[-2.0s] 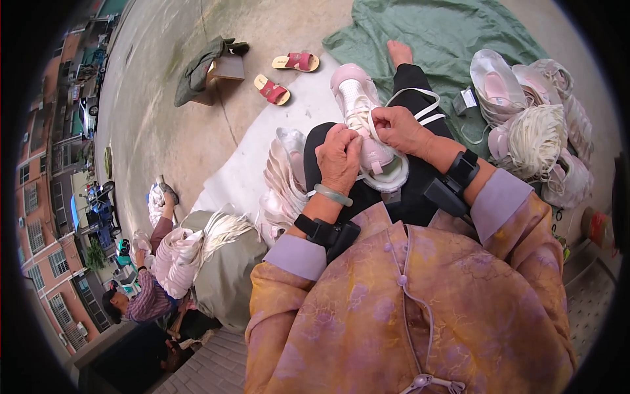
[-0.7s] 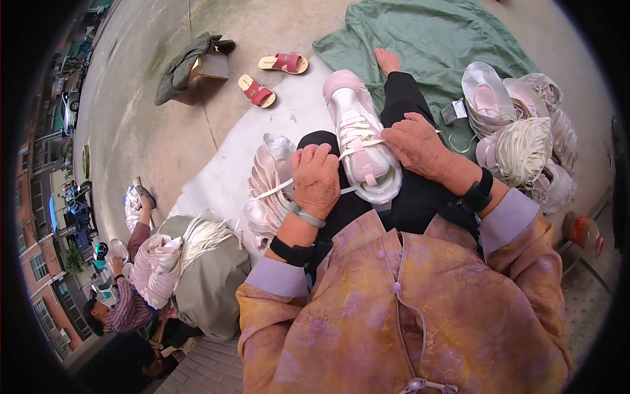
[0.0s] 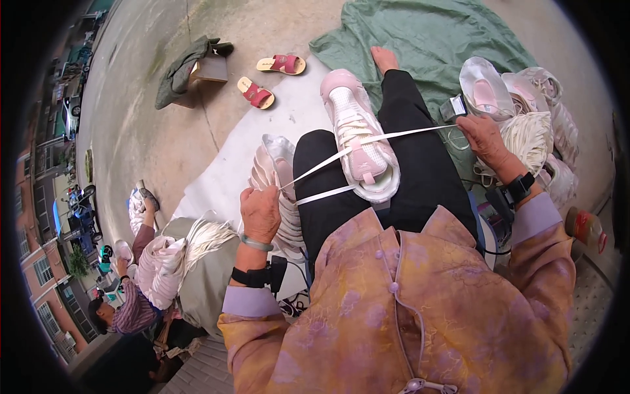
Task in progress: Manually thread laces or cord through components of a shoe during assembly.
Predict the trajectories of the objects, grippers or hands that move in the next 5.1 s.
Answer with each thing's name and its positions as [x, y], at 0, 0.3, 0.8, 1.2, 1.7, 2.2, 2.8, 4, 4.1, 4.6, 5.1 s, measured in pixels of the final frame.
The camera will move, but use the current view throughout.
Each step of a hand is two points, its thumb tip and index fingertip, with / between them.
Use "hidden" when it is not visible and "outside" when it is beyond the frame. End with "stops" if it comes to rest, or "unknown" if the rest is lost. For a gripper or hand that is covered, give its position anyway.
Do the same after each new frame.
flat white shoelace: [359, 141] [359, 141] [361, 140] [363, 136] [364, 138] [360, 138] [363, 135] [362, 127] [362, 125] [357, 124] [357, 136]
left hand: [274, 193]/[275, 192] [201, 212]/[201, 211] [318, 176]/[322, 185] [337, 140]/[337, 144] [320, 155]/[315, 155] [333, 143]/[327, 148] [334, 140]/[328, 143] [346, 140]/[333, 137] [346, 135]/[334, 133] [337, 132]/[341, 138] [303, 132]/[308, 132]
right hand: [464, 129]/[462, 126] [540, 111]/[538, 104] [420, 136]/[418, 147] [386, 131]/[387, 138] [385, 135]/[385, 140] [385, 139]/[394, 143] [364, 158]/[362, 163] [360, 151]/[354, 149] [359, 147]/[355, 148] [360, 147]/[362, 143] [400, 159]/[402, 156]

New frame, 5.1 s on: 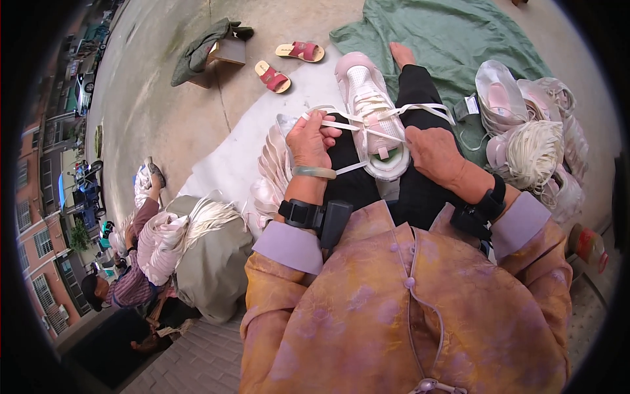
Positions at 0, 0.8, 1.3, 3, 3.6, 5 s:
pink and white sneaker upper: [373, 116] [371, 116] [376, 104] [379, 114] [378, 116] [387, 106]
flat white shoelace: [370, 120] [374, 122] [391, 108] [381, 118] [378, 122] [392, 107]
left hand: [317, 112]/[322, 112] [353, 129]/[351, 129] [385, 123]/[384, 118] [307, 163]/[305, 159] [323, 156]/[319, 151] [367, 115]/[366, 117]
right hand: [412, 147]/[414, 144] [500, 181]/[503, 184] [397, 142]/[400, 120] [404, 139]/[401, 122] [406, 135]/[409, 114] [418, 117]/[416, 101]

